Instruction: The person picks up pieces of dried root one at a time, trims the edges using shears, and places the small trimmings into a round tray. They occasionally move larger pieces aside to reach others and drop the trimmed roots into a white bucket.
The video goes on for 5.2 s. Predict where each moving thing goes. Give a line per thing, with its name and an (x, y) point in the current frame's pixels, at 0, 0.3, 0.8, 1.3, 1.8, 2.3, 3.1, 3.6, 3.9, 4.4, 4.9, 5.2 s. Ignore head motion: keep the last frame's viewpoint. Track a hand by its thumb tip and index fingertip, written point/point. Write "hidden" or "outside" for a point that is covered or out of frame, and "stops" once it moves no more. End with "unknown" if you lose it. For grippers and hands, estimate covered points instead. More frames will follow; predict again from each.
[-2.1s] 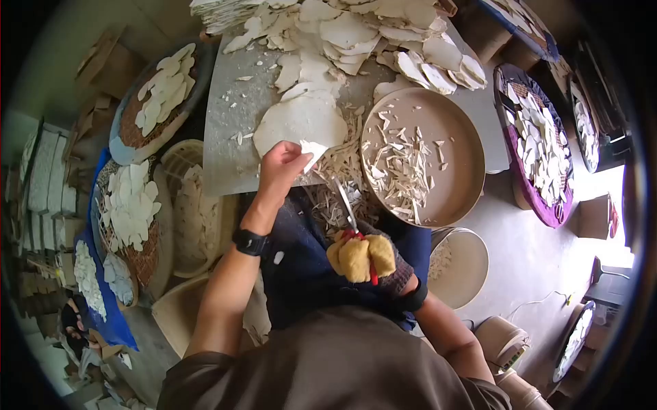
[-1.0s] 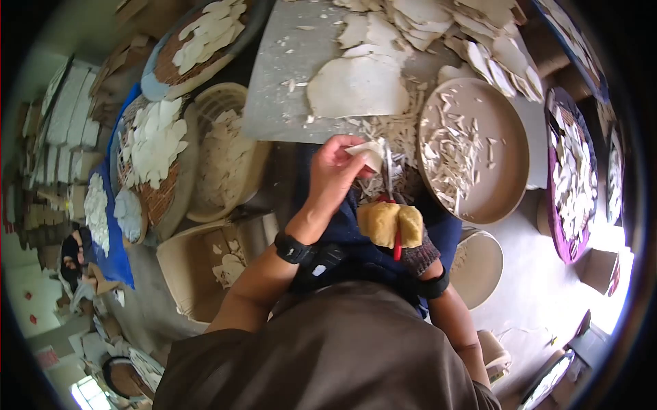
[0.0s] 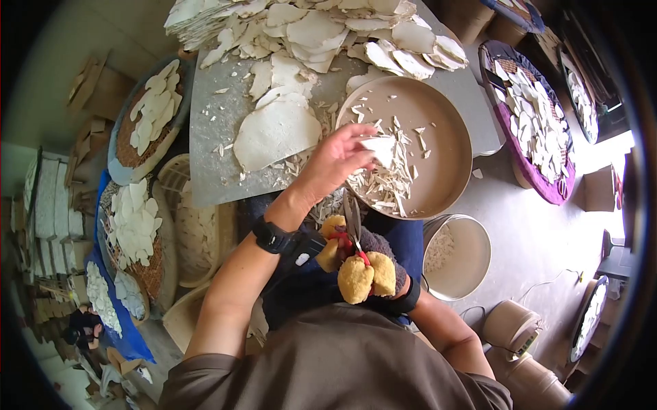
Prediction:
red shears with yellow padded handles: (355, 244) (355, 246) (335, 245) (324, 207) (316, 203) (322, 201) (322, 188) (327, 216) (334, 215) (340, 222) (329, 227) (328, 231)
small triangular white root piece: (380, 150) (419, 144) stops
large white root slice: (276, 135) (276, 135) (275, 124) (275, 127) (274, 131) (275, 130) (272, 137) (235, 146) (272, 166) (273, 168) (260, 176) (245, 171)
left hand: (368, 151)/(371, 135) (302, 160)/(289, 113) (263, 153)/(265, 132) (261, 159)/(263, 145) (259, 160)/(260, 149) (264, 161)/(264, 155) (263, 159)/(261, 157) (199, 155)/(200, 149) (239, 180)/(227, 161) (266, 182)/(249, 155) (251, 190)/(237, 160) (234, 196)/(238, 175)
right hand: (345, 251)/(335, 233) (347, 251)/(337, 235) (327, 259)/(322, 236) (324, 250)/(317, 234) (310, 223)/(310, 221) (319, 229)/(311, 213) (319, 204)/(315, 202) (319, 240)/(313, 230) (336, 222)/(320, 221) (346, 227)/(326, 228) (332, 241)/(315, 239) (334, 242)/(324, 237)

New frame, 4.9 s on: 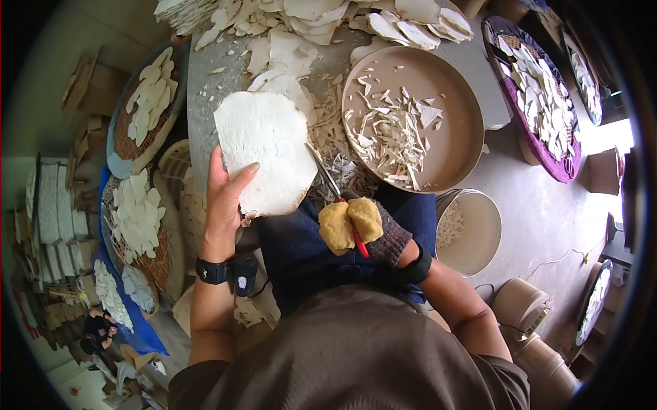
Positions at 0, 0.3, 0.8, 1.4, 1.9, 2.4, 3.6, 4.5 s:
red shears with yellow padded handles: (342, 203) (341, 208) (329, 210) (346, 198) (338, 196) (340, 195) (340, 188) (344, 187)
large white root slice: (265, 153) (246, 149) (247, 174) (237, 159) (281, 179) (282, 179) (277, 167) (278, 170)
left hand: (256, 167)/(240, 137) (237, 174)/(240, 152) (230, 171)/(233, 177) (232, 180)/(229, 164) (267, 198)/(238, 161) (269, 193)/(245, 155) (274, 204)/(262, 181) (271, 206)/(254, 177)
right hand: (346, 218)/(328, 217) (348, 219)/(336, 214) (353, 227)/(329, 218) (347, 212)/(333, 205) (348, 198)/(330, 194) (335, 211)/(326, 204) (338, 205)/(321, 194) (334, 219)/(331, 205)

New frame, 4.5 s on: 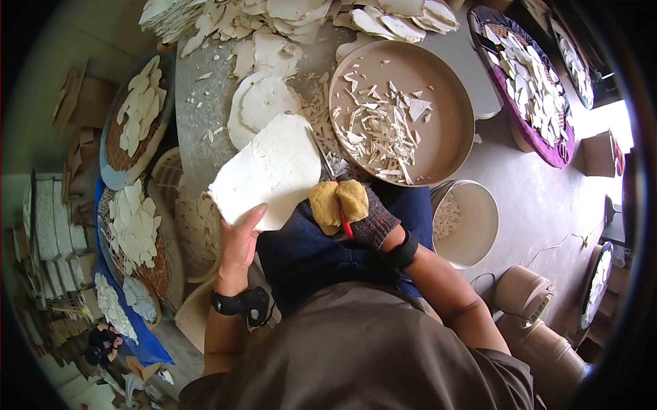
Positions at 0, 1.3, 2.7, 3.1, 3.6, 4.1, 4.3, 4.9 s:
red shears with yellow padded handles: (336, 186) (337, 190) (327, 201) (326, 196) (324, 205) (326, 205) (328, 201) (312, 204)
large white root slice: (268, 172) (257, 174) (236, 133) (267, 145) (278, 145) (279, 137) (281, 138) (260, 135)
left hand: (263, 208)/(245, 180) (241, 203)/(234, 175) (234, 167)/(222, 147) (241, 169)/(229, 143) (260, 166)/(244, 138) (252, 161)/(249, 137) (252, 163)/(250, 137) (247, 160)/(253, 159)
right hand: (327, 218)/(324, 204) (332, 211)/(320, 201) (324, 222)/(315, 216) (332, 218)/(314, 203) (330, 219)/(314, 220) (331, 219)/(315, 217) (330, 219)/(321, 209) (319, 223)/(300, 210)

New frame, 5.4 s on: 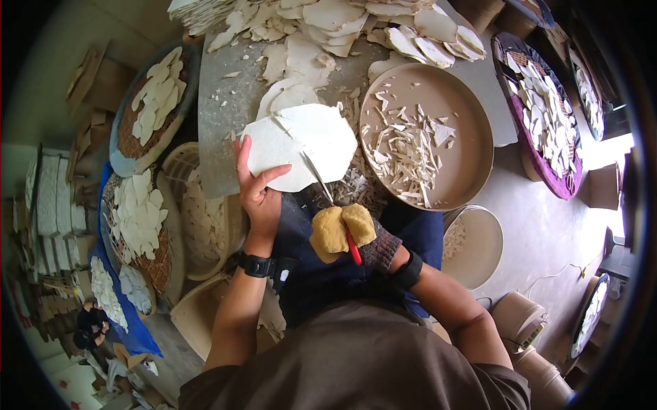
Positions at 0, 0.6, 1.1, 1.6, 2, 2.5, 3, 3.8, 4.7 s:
red shears with yellow padded handles: (335, 209) (330, 193) (330, 192) (327, 195) (341, 214) (363, 205) (358, 288) (353, 279) (359, 213)
large white root slice: (297, 148) (298, 144) (285, 149) (254, 150) (290, 165) (312, 193) (306, 187) hidden hidden
half-round cut white root slice: hidden hidden hidden (327, 135) (327, 135) (327, 135) (327, 135) (331, 129) (309, 183)
left hand: (286, 172)/(292, 170) (287, 166)/(295, 166) (278, 164)/(284, 158) (241, 162)/(237, 152) (281, 174)/(262, 148) (297, 191)/(295, 165) (313, 170)/(324, 169) (319, 155)/(331, 126) (298, 181)/(282, 158)
right hand: (341, 217)/(319, 221) (336, 201)/(317, 203) (331, 213)/(316, 200) (324, 214)/(311, 213) (346, 226)/(331, 223) (361, 220)/(346, 217) (360, 291)/(346, 279) (363, 287)/(355, 273) (367, 210)/(354, 211)

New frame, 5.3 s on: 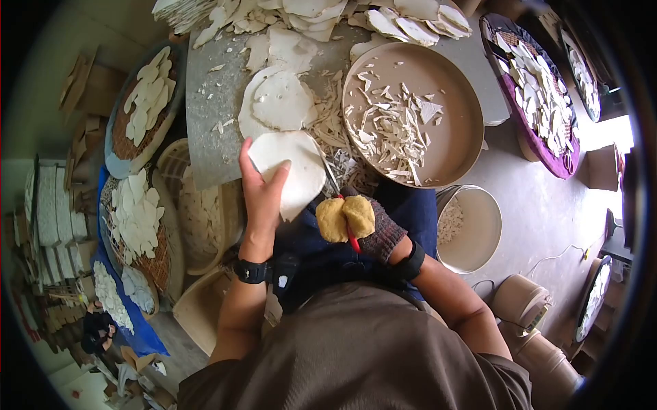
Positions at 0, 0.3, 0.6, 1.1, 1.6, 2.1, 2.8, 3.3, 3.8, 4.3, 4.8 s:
red shears with yellow padded handles: (341, 198) (341, 197) (345, 185) (340, 190) (341, 184) (343, 184) (352, 182) (346, 187) (335, 193) (345, 196) (382, 183)
half-round cut white root slice: (288, 172) (289, 172) (300, 169) (287, 161) (293, 164) (300, 176) (289, 154) (291, 163) (283, 160) (299, 160) (338, 168)
left hand: (287, 164)/(253, 141) (288, 165)/(259, 138) (296, 175)/(270, 142) (278, 174)/(267, 147) (281, 178)/(273, 147) (286, 185)/(284, 154) (264, 178)/(257, 150) (278, 174)/(266, 153) (274, 165)/(256, 141) (290, 162)/(275, 135) (328, 160)/(328, 128)
right hand: (334, 216)/(326, 211) (339, 213)/(327, 209) (336, 202)/(327, 201) (332, 218)/(325, 207) (338, 200)/(324, 198) (337, 199)/(327, 200) (344, 218)/(337, 201) (337, 213)/(326, 201) (331, 220)/(323, 210) (341, 214)/(332, 208) (376, 203)/(368, 197)

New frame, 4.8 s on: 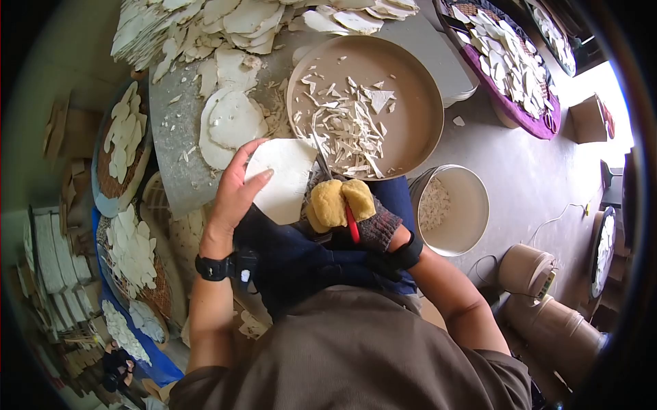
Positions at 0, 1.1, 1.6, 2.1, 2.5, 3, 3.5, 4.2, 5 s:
red shears with yellow padded handles: (333, 183) (321, 225) (319, 232) (312, 236) (317, 233) (317, 202) (319, 195) (290, 205) (286, 203)
round root slice with brown blemish: (235, 119) (235, 119) (235, 119) (217, 113) (193, 120) (242, 147) (236, 150) (247, 149) (238, 149)
left hand: (271, 173)/(268, 141) (373, 12)/outside (251, 151)/(226, 112) (225, 138)/(218, 116) (185, 132)/(190, 131) (234, 164)/(225, 142) (219, 164)/(209, 148) (231, 161)/(217, 137) (220, 160)/(212, 138)
right hand: (329, 204)/(321, 200) (322, 234)/(321, 237) (326, 258)/(321, 241) (322, 262)/(314, 240) (324, 260)/(316, 237) (319, 211)/(313, 206) (330, 200)/(313, 202) (304, 209)/(283, 215) (294, 217)/(282, 213)

